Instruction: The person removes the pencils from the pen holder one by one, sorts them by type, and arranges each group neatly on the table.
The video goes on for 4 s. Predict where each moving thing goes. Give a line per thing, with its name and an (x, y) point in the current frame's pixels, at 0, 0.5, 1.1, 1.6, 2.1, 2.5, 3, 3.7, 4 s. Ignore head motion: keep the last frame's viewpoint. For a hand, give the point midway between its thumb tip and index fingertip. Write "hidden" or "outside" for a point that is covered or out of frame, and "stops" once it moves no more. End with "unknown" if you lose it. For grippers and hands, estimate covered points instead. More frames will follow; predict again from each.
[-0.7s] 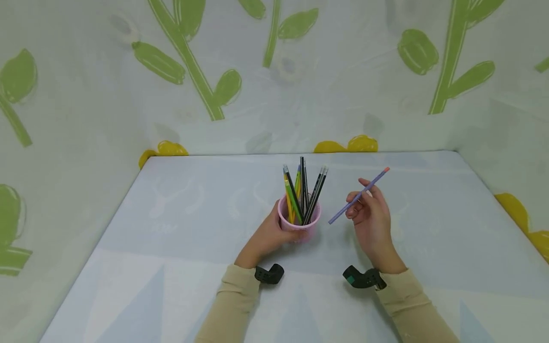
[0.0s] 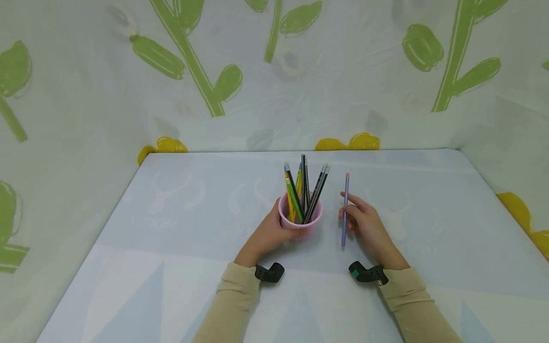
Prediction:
left hand: (299, 214) (298, 213) (299, 214) (299, 214) (298, 214) (299, 214) (298, 213) (289, 202) (286, 199)
right hand: (343, 199) (337, 205) (336, 208) (340, 205) (341, 198) (323, 201) (309, 208) stops

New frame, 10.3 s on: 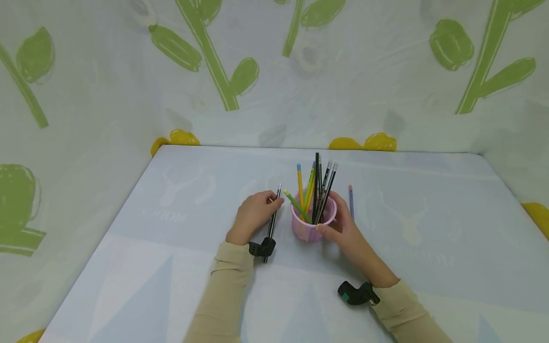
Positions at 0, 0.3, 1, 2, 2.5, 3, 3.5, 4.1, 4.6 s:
black striped pencil with silver end: (273, 223) (286, 231) stops

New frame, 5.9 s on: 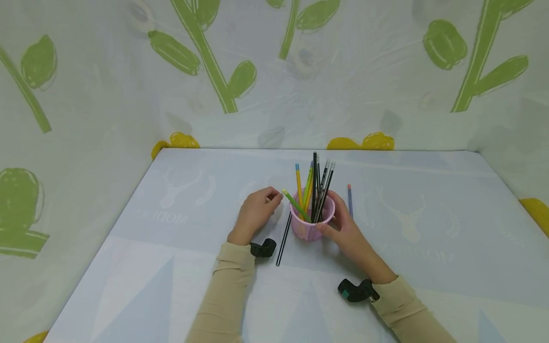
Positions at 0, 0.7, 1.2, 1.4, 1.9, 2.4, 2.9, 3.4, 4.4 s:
left hand: (281, 198) (290, 190) (295, 192) (296, 191) (298, 191) (299, 194) (299, 194) (299, 194) (295, 190)

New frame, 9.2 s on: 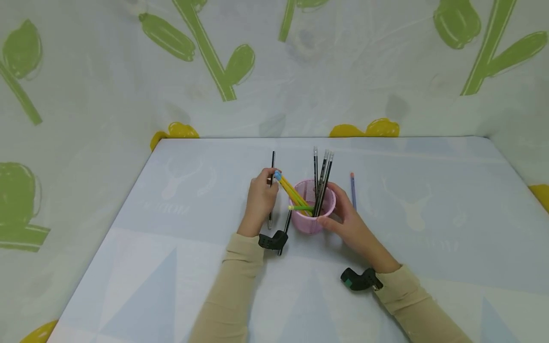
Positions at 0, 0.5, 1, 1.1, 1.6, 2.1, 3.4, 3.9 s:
green pencil with pale eraser: (301, 208) (301, 208) (301, 208) (301, 208) (301, 208) (301, 208) (312, 206) (307, 208)
left hand: (276, 176) (281, 188) (288, 186) (292, 186) (312, 191) (318, 190) (315, 187) (314, 187)
right hand: (321, 201) (322, 198) (325, 195) (326, 196) (329, 193) (330, 192) (317, 194) (312, 198)

